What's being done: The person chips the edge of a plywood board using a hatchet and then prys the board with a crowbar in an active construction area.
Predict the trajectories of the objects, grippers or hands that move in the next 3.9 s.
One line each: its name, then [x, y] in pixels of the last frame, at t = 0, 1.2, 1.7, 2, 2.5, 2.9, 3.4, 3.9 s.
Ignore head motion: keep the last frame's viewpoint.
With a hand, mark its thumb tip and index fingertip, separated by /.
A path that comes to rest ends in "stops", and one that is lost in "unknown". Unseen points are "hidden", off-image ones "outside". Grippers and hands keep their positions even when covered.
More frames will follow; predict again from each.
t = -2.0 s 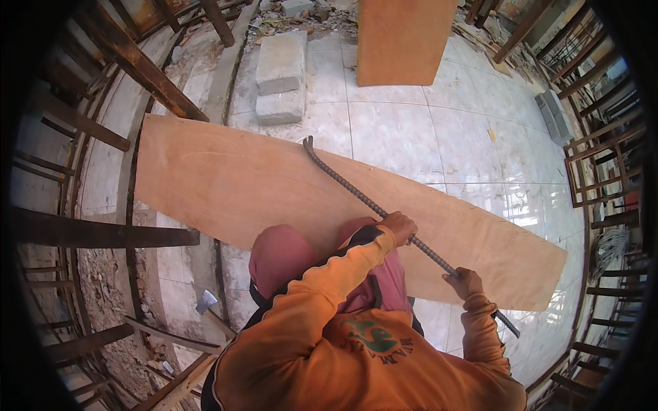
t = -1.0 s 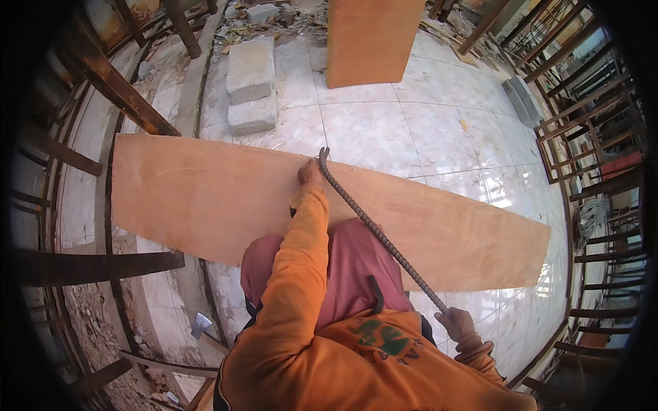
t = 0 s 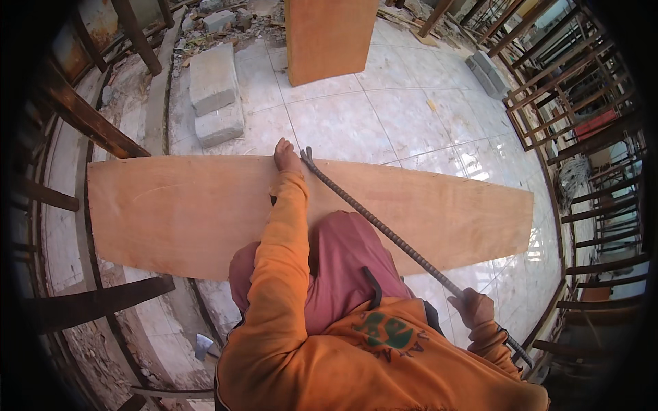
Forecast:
ribbed steel crowbar: [389, 232] [460, 221] [442, 222] [412, 233] [385, 244] [390, 244] [384, 214] [340, 165]
left hand: [300, 149]/[294, 144] [374, 188]/[376, 186] [355, 188]/[355, 186] [334, 185]/[330, 178] [321, 171]/[321, 166] [334, 142]/[327, 128] [328, 180]/[334, 177] [256, 161]/[260, 155]
right hand: [455, 302]/[470, 305] [532, 258]/[544, 255] [502, 261]/[512, 259] [461, 278]/[471, 280] [436, 301]/[445, 306] [442, 310]/[452, 314] [452, 266]/[465, 265] [420, 187]/[425, 171]

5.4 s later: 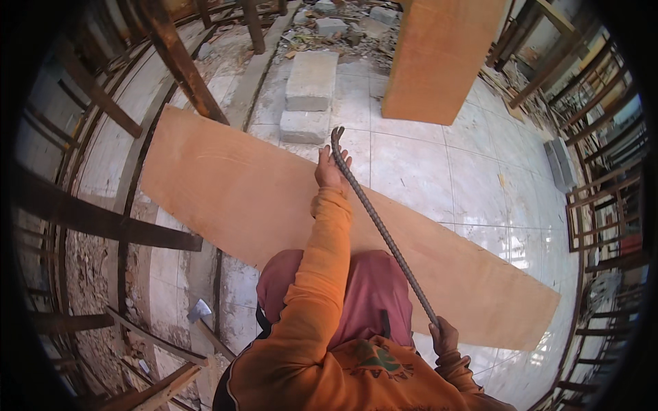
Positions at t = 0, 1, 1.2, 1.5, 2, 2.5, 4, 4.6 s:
ribbed steel crowbar: [389, 240] [359, 218] [350, 202] [334, 168] [250, 113] [214, 91] [375, 182] [409, 256]
left hand: [321, 150]/[331, 146] [295, 167]/[301, 166] [278, 154]/[285, 153] [264, 144]/[268, 142] [224, 122]/[226, 119] [205, 114]/[213, 108] [307, 68]/[330, 62] [376, 73]/[380, 70]
right hand: [431, 325]/[435, 319] [444, 296]/[444, 274] [465, 289]/[465, 273] [455, 231]/[440, 203] [308, 91]/[291, 73] [178, 66]/[201, 39] [417, 324]/[425, 322] [407, 361]/[409, 363]

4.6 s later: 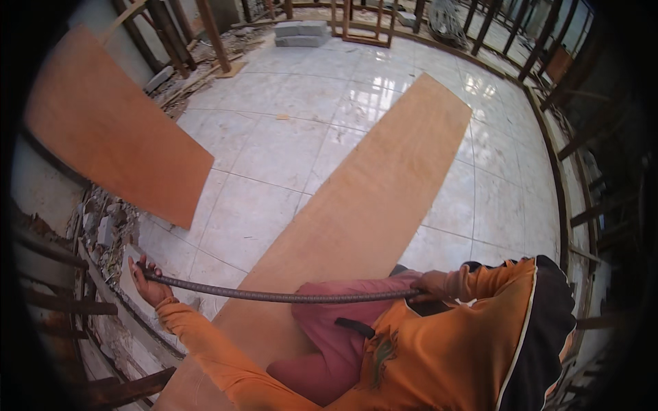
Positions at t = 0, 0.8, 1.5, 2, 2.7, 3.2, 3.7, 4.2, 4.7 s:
ribbed steel crowbar: [288, 298] [305, 300] [268, 346] [246, 325] [280, 327] [311, 313] [298, 288] [313, 247] [292, 297]
left hand: [132, 268]/[131, 257] [248, 334]/[249, 326] [282, 362]/[282, 357] [281, 380]/[278, 375] [286, 364]/[287, 364] [295, 358]/[289, 355] [208, 341]/[203, 324] [203, 269]/[197, 262] [239, 320]/[240, 320]
right hand: [410, 302]/[416, 294] [417, 225]/[423, 216] [224, 278]/[185, 267] unknown

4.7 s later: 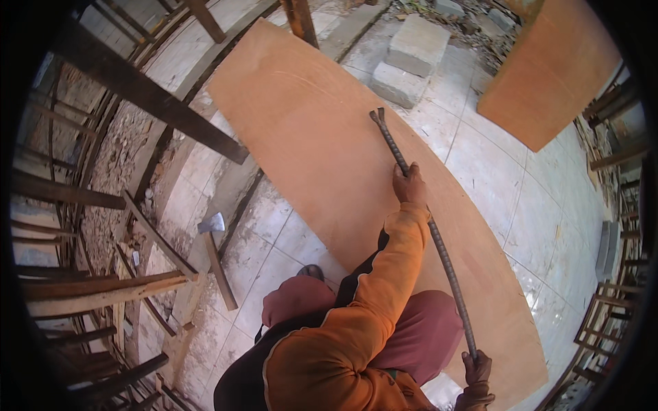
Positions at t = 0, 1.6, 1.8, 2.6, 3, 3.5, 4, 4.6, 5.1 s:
ribbed steel crowbar: [437, 238] [423, 328] [412, 338] [339, 403] outside outside outside outside outside
left hand: [414, 163]/[410, 162] [492, 241]/[482, 244] [450, 296]/[436, 300] [345, 380]/[352, 378] outside/[342, 406] outside outside [450, 393]/[442, 389] [456, 387]/[446, 384]
right hand: [463, 354]/[471, 364] [414, 324]/[415, 322] [403, 318]/[403, 321] [332, 407]/[337, 400] outside outside unknown

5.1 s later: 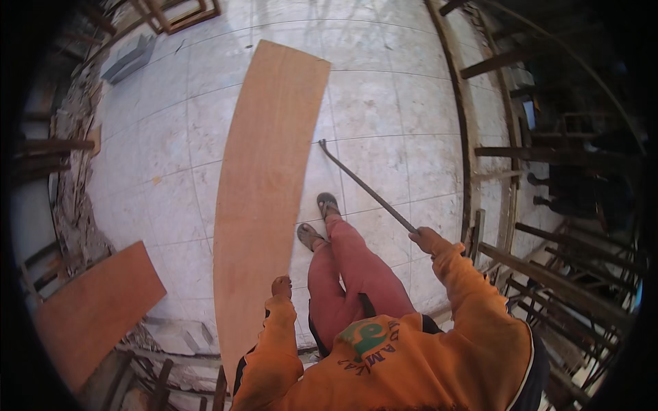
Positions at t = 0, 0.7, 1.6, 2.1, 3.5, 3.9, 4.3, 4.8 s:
ribbed steel crowbar: [395, 213] [364, 179] [263, 158] [139, 274] [176, 213] [181, 195] [196, 177] [201, 173]
long plywood board: [259, 211] [259, 211] [259, 211] [259, 211] [259, 211] [232, 213] [227, 186] [225, 193]
left hand: [283, 276]/[286, 279] [265, 253]/[268, 258] [167, 197]/[171, 202] [127, 140]/[130, 145] [192, 167]/[185, 174] [186, 149]/[182, 157] [197, 147]/[197, 155] [204, 149]/[203, 154]
right hand: [404, 233]/[412, 238] [400, 211]/[409, 214] [278, 209]/[287, 226] [159, 261]/[165, 268] [192, 237]/[189, 239] [211, 247]/[205, 246] [211, 254]/[206, 258] [212, 255]/[205, 258]

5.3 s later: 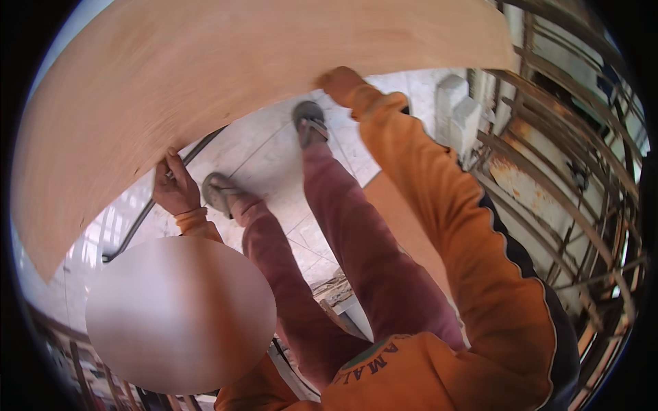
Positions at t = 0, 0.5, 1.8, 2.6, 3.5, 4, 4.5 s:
long plywood board: [252, 46] [277, 32] [139, 131] [85, 161] [52, 271] [38, 265] [32, 265]
left hand: [172, 149]/[175, 150] [199, 62]/[173, 50] [148, 129]/[126, 117] [107, 186]/[111, 190] [118, 190]/[120, 198] [83, 230]/[87, 221] [86, 208]/[90, 202]
right hand: [333, 90]/[324, 85] [334, 83]/[336, 89] [235, 159]/[240, 156] [143, 165]/[156, 162] [158, 157]/[169, 149] [166, 150]/[178, 139] [191, 132]/[198, 132]

